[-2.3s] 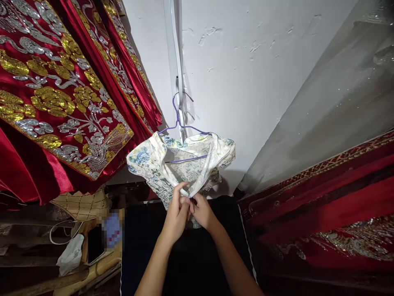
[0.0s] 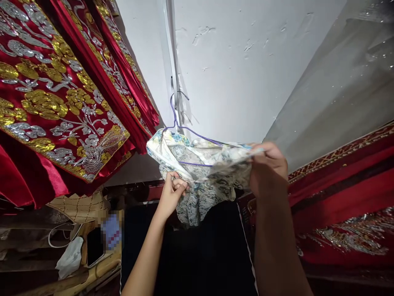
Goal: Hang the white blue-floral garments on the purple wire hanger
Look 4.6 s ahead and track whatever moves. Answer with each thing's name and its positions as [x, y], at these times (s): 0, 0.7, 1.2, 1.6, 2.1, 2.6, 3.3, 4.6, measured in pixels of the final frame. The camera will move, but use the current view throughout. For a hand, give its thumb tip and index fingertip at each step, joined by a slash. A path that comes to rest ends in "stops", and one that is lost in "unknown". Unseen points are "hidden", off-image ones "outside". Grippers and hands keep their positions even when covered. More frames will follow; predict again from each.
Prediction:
white blue-floral garment: [198, 177] [201, 187] [178, 206] [186, 217] [192, 219] [197, 223] [182, 198] [175, 185]
purple wire hanger: [188, 140] [211, 132] [179, 146] [179, 146] [179, 146] [179, 146] [179, 146] [178, 136]
left hand: [187, 183]/[179, 179] [156, 160]/[158, 156] [163, 192]/[161, 190] [182, 199]/[178, 206] [197, 214]/[202, 217] [183, 214]/[177, 224] [152, 200]/[149, 209] [136, 164]/[141, 153]
right hand: [255, 151]/[253, 155] [254, 183]/[252, 185] [190, 186]/[187, 196] [185, 187]/[186, 201] unknown

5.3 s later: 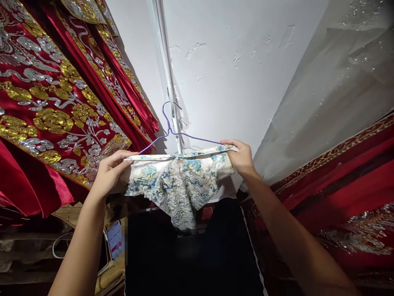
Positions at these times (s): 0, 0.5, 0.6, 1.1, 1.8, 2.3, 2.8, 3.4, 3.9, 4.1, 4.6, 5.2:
white blue-floral garment: [180, 184] [190, 183] [192, 182] [186, 179] [183, 196] [158, 246] [189, 185] [185, 187] [170, 188] [168, 191] [182, 177] [178, 184]
purple wire hanger: [175, 141] [177, 140] [176, 141] [174, 137] [145, 165] [147, 233] [185, 144] [175, 151] [171, 153] [171, 153] [167, 147] [167, 147]
left hand: [133, 161]/[137, 156] [144, 153]/[147, 150] [145, 154]/[149, 150] [133, 160]/[137, 159] [140, 169]/[146, 166] [182, 200]/[164, 220] [127, 170]/[145, 171] [159, 194]/[159, 189] [166, 208]/[166, 198] [159, 205]/[159, 199] [181, 207]/[181, 202] [176, 196]/[180, 197]

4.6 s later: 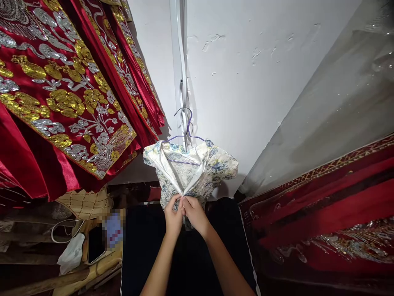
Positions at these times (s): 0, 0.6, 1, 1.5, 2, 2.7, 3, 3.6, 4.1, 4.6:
white blue-floral garment: [187, 173] [184, 180] [186, 180] [185, 174] [197, 179] [190, 216] [191, 197] [180, 201] [190, 192] [197, 183]
purple wire hanger: [186, 143] [186, 143] [186, 143] [185, 143] [181, 152] [181, 152] [181, 152] [181, 152] [209, 147] [197, 142]
left hand: [183, 203]/[183, 197] [179, 191]/[183, 192] [176, 167]/[174, 152] [142, 152]/[145, 151] [168, 193]/[168, 199] [182, 187]/[186, 185] [175, 202]/[174, 210] [154, 196]/[154, 198] [163, 161]/[167, 155] [157, 156]/[161, 155]
right hand: [182, 199]/[181, 208] [179, 150]/[175, 158] [187, 155]/[184, 163] [185, 173]/[183, 181] [203, 184]/[200, 192] [186, 193]/[178, 197] [197, 164]/[194, 161] [201, 169]/[211, 175] [209, 172]/[212, 174] [228, 158]/[231, 153]

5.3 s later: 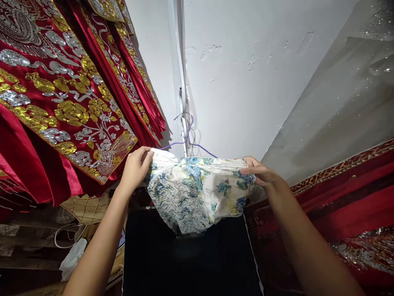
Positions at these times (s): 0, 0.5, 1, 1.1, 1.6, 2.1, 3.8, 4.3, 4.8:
white blue-floral garment: [196, 189] [200, 189] [194, 187] [195, 185] [203, 188] [216, 186] [190, 173] [195, 183] [187, 176]
purple wire hanger: [190, 148] [191, 148] [189, 146] [191, 146] [193, 142] [213, 136] [179, 134] [184, 151] [184, 147]
left hand: [154, 154]/[155, 153] [158, 156]/[161, 156] [150, 162]/[151, 162] [147, 161]/[149, 160] [170, 161]/[176, 157] [174, 161]/[181, 155] [175, 179]/[172, 168] [191, 200]/[189, 207] [193, 202]/[197, 204]

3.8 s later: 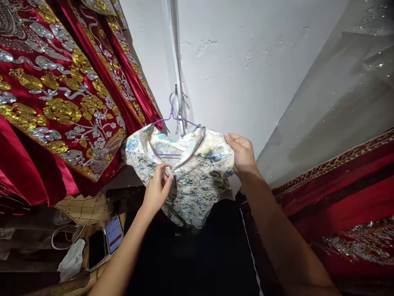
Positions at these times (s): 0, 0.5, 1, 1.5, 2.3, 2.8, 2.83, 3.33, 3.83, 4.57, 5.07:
white blue-floral garment: [187, 171] [193, 182] [184, 174] [188, 174] [184, 182] [187, 184] [187, 184] [190, 184] [196, 178] [195, 185] [185, 198]
purple wire hanger: [174, 132] [179, 150] [179, 145] [179, 145] [179, 145] [179, 145] [179, 145] [179, 145] [184, 144] [191, 154] [190, 152]
left hand: [172, 177]/[169, 166] [188, 199]/[186, 205] [191, 200]/[194, 202] [187, 176]/[177, 169] [188, 164]/[172, 165] [186, 162]/[171, 162] [186, 162]/[171, 162] [189, 166]/[173, 168] [189, 175]/[180, 170] [158, 160]/[158, 152] [152, 168]/[155, 172]

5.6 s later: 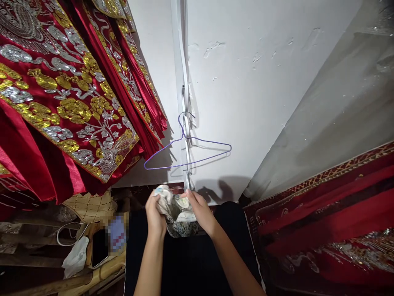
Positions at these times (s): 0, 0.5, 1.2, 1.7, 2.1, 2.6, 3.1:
white blue-floral garment: [179, 212] [199, 223] [186, 201] [190, 198] [183, 196] [178, 197] [167, 196]
left hand: [160, 195]/[163, 192] [182, 201]/[190, 187] [161, 199]/[159, 210] [154, 180]/[159, 175] [148, 178]/[151, 173] [145, 179]/[148, 183] [134, 180]/[138, 182]
right hand: [187, 193]/[180, 199] [187, 218]/[184, 208] [202, 167]/[197, 166] [215, 178]/[221, 180] [212, 184]/[206, 177] [194, 183]/[186, 177] [184, 174]/[183, 177]

